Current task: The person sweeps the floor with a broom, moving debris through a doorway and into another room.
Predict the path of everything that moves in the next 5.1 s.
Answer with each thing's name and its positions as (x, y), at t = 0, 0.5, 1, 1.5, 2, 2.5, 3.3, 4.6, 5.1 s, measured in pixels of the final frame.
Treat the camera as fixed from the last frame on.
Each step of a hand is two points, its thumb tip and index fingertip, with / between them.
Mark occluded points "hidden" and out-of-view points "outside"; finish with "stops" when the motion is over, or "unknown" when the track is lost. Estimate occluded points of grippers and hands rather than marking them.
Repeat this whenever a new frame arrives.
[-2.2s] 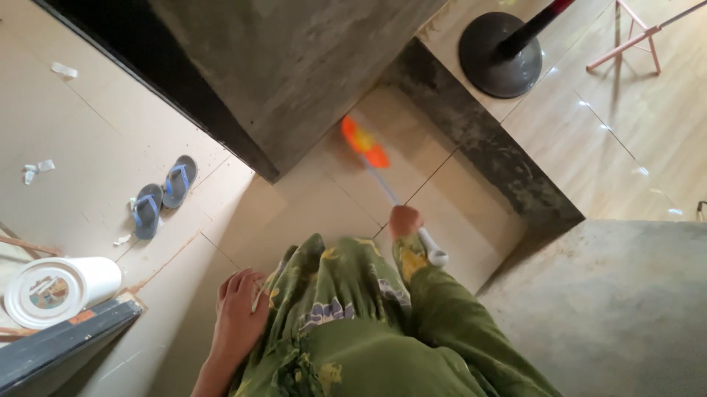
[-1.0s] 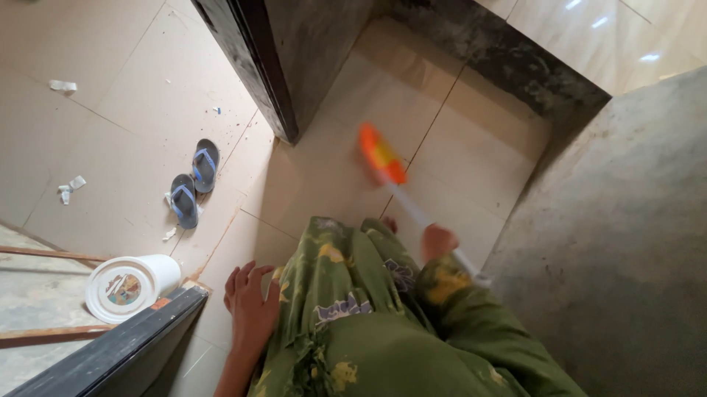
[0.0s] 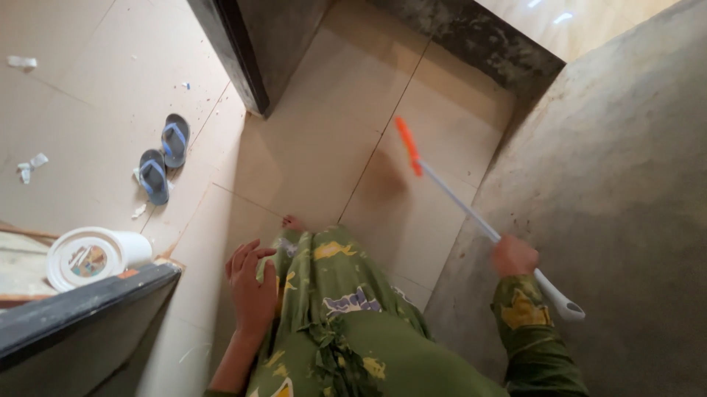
orange broom with pale blue handle: (455, 197) (392, 237) (219, 194) (251, 194) (240, 202) (202, 177) (241, 189) (84, 159) (35, 137)
left hand: (268, 263)/(270, 253) (227, 292)/(225, 282) (135, 299)/(131, 286) (70, 301)/(73, 291) (75, 315)/(76, 305) (48, 284)/(46, 275) (90, 305)/(90, 296) (74, 252)/(72, 243) (28, 184)/(22, 178)
right hand: (499, 245)/(502, 247) (424, 263)/(427, 263) (283, 212)/(292, 218) (288, 178)/(297, 177) (271, 188)/(274, 187) (239, 154)/(246, 153) (296, 236)/(303, 239) (168, 191)/(174, 189) (116, 136)/(122, 135)

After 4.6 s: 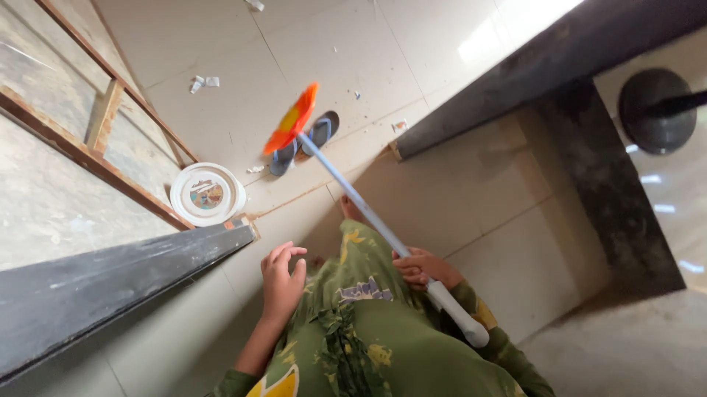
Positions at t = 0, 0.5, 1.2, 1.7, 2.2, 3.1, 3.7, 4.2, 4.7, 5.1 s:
orange broom with pale blue handle: (348, 190) (324, 150) (254, 139) (265, 133) (263, 160) (266, 52) (215, 40) outside (179, 39) (218, 2)
left hand: (302, 262)/(302, 253) (316, 198)/(314, 190) (213, 191)/(209, 184) (194, 180)/(192, 172) (196, 173)/(193, 166) (204, 107)/(201, 102) (224, 36)/(220, 33) (222, 44)/(218, 43) (206, 67)/(203, 68) (130, 46)/(123, 41)
right hand: (397, 262)/(397, 258) (386, 193)/(387, 190) (294, 151)/(297, 162) (322, 176)/(327, 178) (321, 187)/(326, 187) (321, 100)/(320, 99) (268, 54)/(279, 57) (297, 0)/(295, 7) (221, 34)/(233, 46) (265, 28)/(274, 28)

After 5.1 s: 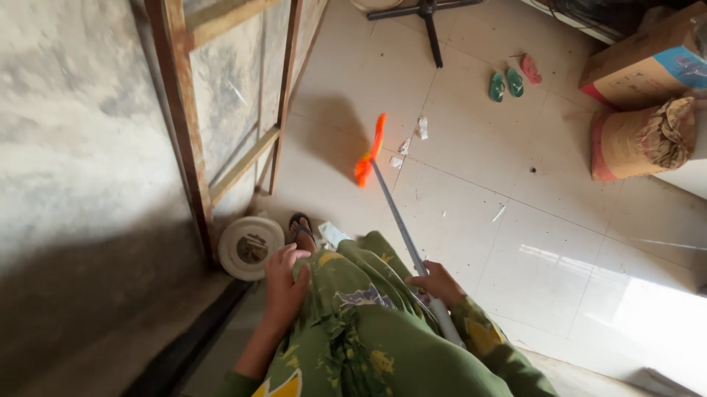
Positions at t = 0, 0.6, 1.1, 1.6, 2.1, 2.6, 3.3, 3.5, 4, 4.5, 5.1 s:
orange broom with pale blue handle: (397, 215) (376, 194) (417, 136) (376, 62) (481, 94) outside (450, 69) (406, 13) (453, 76) (525, 60) (566, 138)
left hand: (306, 265)/(305, 254) (277, 206)/(279, 196) (309, 153)/(311, 144) (347, 78)/(350, 69) (384, 21)/(389, 11) outside outside outside outside outside (563, 0)/outside
right hand: (410, 279)/(415, 273) (399, 247)/(397, 251) (410, 205)/(407, 210) (388, 106)/(385, 113) (466, 134)/(464, 143) (438, 39)/(428, 38) (435, 130)/(433, 128) (409, 78)/(404, 81) (441, 106)/(433, 107) (479, 95)/(478, 98) (528, 148)/(526, 156)

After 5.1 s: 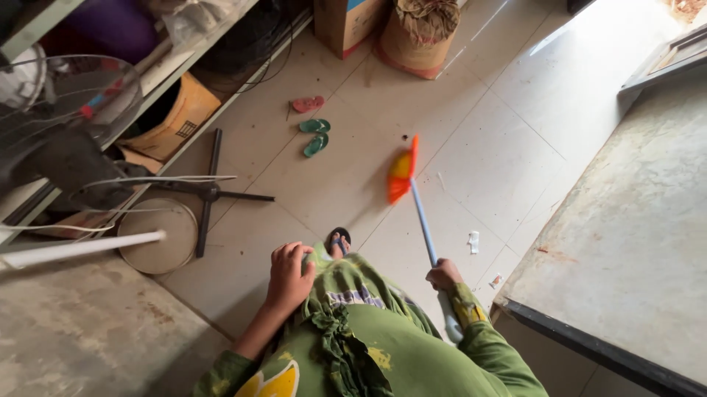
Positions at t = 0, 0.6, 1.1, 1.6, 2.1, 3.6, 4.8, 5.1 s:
orange broom with pale blue handle: (423, 221) (375, 135) (295, 101) (349, 79) (369, 85) (329, 138) (425, 195) (448, 173)
left hand: (311, 262)/(308, 249) (319, 216)/(316, 203) (296, 161)/(293, 145) (271, 152)/(267, 138) (293, 135)/(290, 120) (300, 162)/(297, 148) (338, 230)/(337, 216) (370, 219)/(370, 206)
right hand: (422, 273)/(427, 271) (401, 195)/(393, 188) (327, 141)/(325, 141) (374, 114)/(365, 111) (393, 143)/(384, 139) (352, 171)/(351, 177) (435, 242)/(437, 242) (439, 241)/(446, 232)

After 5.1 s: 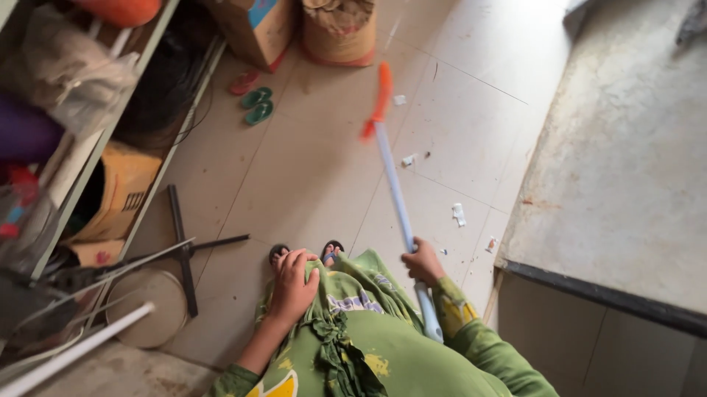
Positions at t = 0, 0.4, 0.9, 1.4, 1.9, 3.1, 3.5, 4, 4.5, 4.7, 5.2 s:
orange broom with pale blue handle: (393, 182) (300, 204) (428, 136) (327, 118) (438, 84) (498, 81) (473, 149) (371, 249) (363, 166) (426, 101) (441, 117)
left hand: (316, 271)/(312, 257) (336, 246)/(337, 232) (320, 183)/(321, 169) (326, 128)/(330, 116) (333, 95)/(336, 84) (439, 24)/(446, 19) (461, 31)/(470, 32) (451, 39)/(459, 47) (429, 37)/(438, 46) (429, 34)/(438, 42) (443, 30)/(451, 40)
right hand: (404, 257)/(410, 241) (344, 257)/(342, 247) (419, 186)/(422, 187) (348, 174)/(352, 169) (418, 134)/(422, 135) (481, 149)/(487, 146) (450, 193)/(452, 207) (311, 240)/(306, 249) (319, 164)/(313, 169) (381, 121)/(372, 125) (385, 138)/(375, 140)

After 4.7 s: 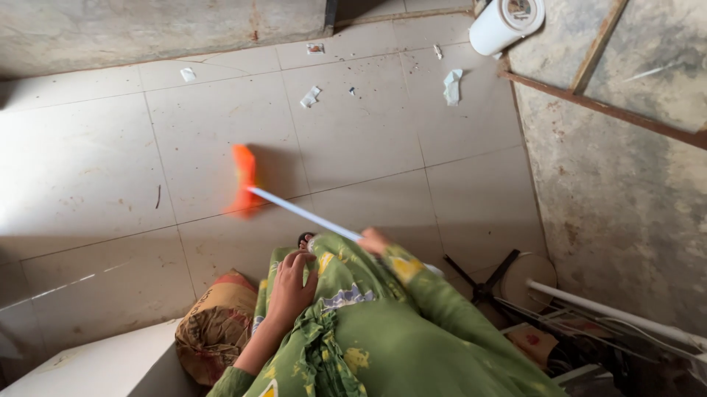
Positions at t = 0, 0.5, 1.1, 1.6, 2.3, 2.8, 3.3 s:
orange broom with pale blue handle: (305, 214) (328, 195) (353, 153) (195, 120) outside outside outside
left hand: (314, 271)/(311, 257) (306, 263)/(304, 248) (314, 223)/(310, 210) (247, 192)/(237, 180) outside outside outside
right hand: (359, 241)/(366, 245) (394, 233)/(398, 239) (399, 214)/(394, 219) (266, 132)/(240, 123) outside outside outside

